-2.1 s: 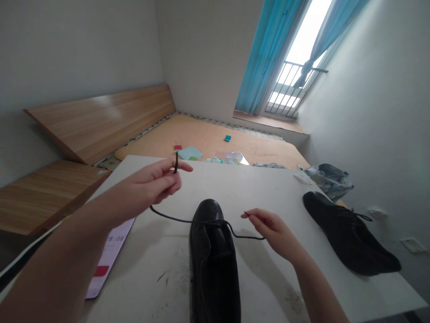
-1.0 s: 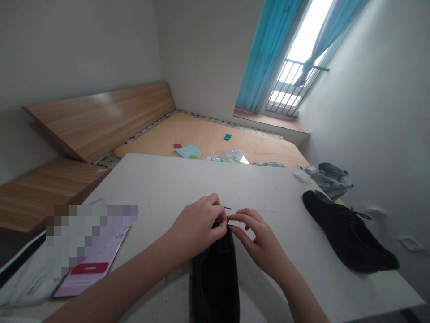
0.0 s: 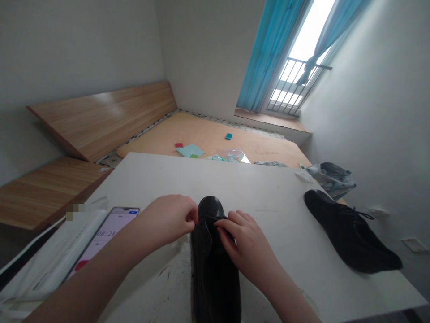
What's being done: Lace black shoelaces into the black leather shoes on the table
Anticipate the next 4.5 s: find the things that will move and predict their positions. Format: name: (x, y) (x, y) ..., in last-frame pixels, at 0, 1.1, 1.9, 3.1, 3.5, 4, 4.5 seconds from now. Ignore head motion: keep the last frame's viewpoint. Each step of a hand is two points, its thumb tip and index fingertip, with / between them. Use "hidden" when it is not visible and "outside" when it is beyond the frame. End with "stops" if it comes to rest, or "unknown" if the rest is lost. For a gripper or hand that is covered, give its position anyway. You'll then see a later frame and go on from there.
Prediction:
black shoelace: (210, 219) (222, 221) (232, 221) (232, 235) (229, 245) (236, 239) (232, 252)
left hand: (188, 222)/(194, 229) (218, 219)/(217, 228) (240, 210)/(238, 209) (217, 220)/(219, 220) (217, 235)/(229, 214) (228, 251)/(231, 217) (228, 249)/(229, 218)
right hand: (221, 228)/(213, 229) (223, 221)/(221, 226) (246, 208)/(244, 205) (246, 251)/(252, 271) (238, 263)/(246, 288) (252, 231)/(252, 263) (259, 263)/(254, 301)

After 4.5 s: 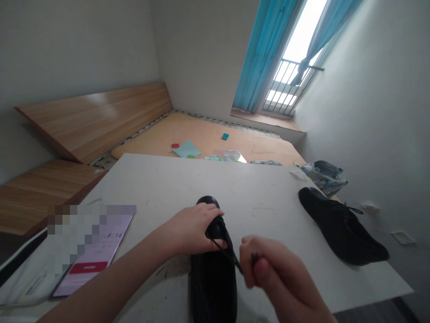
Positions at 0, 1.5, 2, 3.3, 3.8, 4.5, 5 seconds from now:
black shoelace: (225, 246) (209, 219) (227, 221) (210, 221) (211, 223) (231, 226) (229, 220)
right hand: (249, 254)/(247, 290) (257, 203)/(253, 208) (237, 235)/(231, 238) (228, 227)/(219, 230) (216, 239)/(210, 240) (244, 212)/(242, 222) (242, 201)/(239, 195)

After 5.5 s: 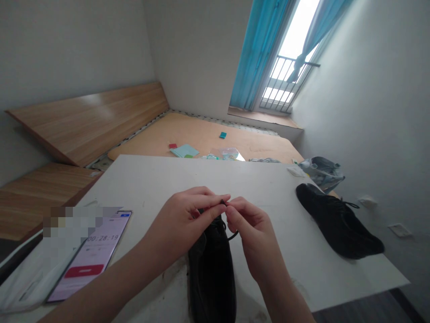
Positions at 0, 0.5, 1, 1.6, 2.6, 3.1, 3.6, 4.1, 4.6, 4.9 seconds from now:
black shoelace: (224, 223) (226, 235) (214, 230) (217, 222) (217, 223) (220, 215) (226, 201) (222, 197) (223, 196) (218, 196)
left hand: (224, 205)/(236, 202) (222, 211)/(240, 207) (221, 243)/(224, 216) (225, 239)/(220, 226) (209, 247)/(221, 221) (220, 220)/(216, 232) (234, 217)/(212, 232) (221, 210)/(222, 218) (227, 204)/(209, 221) (217, 190)/(224, 208)
right hand: (225, 207)/(223, 218) (236, 215)/(231, 229) (227, 237)/(219, 244) (217, 203)/(217, 215) (219, 199)/(223, 212) (218, 195)/(215, 203) (238, 164)/(235, 168) (239, 164)/(244, 177) (237, 167)/(235, 175) (243, 174)/(243, 178)

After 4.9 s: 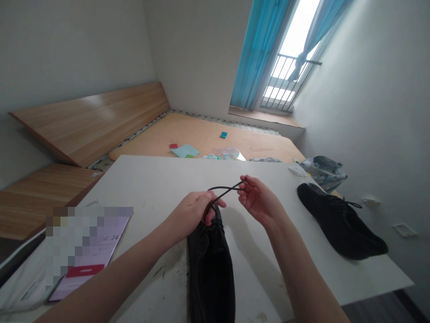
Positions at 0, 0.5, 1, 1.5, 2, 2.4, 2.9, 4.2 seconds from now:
black shoelace: (218, 196) (211, 219) (215, 211) (210, 231) (213, 233) (211, 231) (212, 233) (219, 234)
left hand: (216, 190)/(224, 208) (217, 191)/(213, 216) (218, 212)/(213, 237) (183, 235)/(166, 259) (203, 241)/(197, 251) (204, 244)/(200, 255) (205, 240)/(195, 257) (216, 251)/(224, 230)
right hand: (243, 174)/(242, 178) (220, 231)/(210, 232) (217, 216)/(214, 226) (248, 207)/(244, 216) (225, 229)/(228, 235) (221, 224)/(230, 233) (224, 234)/(227, 239) (208, 249)/(216, 258)

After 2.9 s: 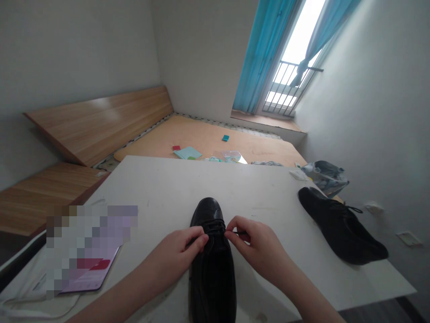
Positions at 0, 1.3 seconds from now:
left hand: (208, 237)/(199, 253) (219, 249)/(226, 229)
right hand: (227, 233)/(229, 237) (212, 245)/(219, 255)

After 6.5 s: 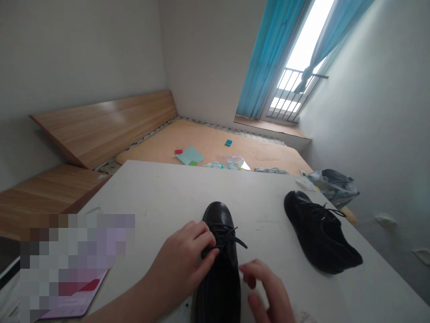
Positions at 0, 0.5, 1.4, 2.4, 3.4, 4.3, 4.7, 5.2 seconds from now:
black shoelace: (224, 236) (221, 229) (236, 242) (236, 261) (227, 242) (234, 235) (230, 259) (224, 234)
left hand: (212, 250)/(213, 254) (201, 205)/(189, 225) (220, 261)/(223, 259) (222, 239)/(221, 243) (216, 266)/(204, 282) (221, 282)/(213, 302) (224, 237)/(225, 235) (217, 214)/(201, 244)

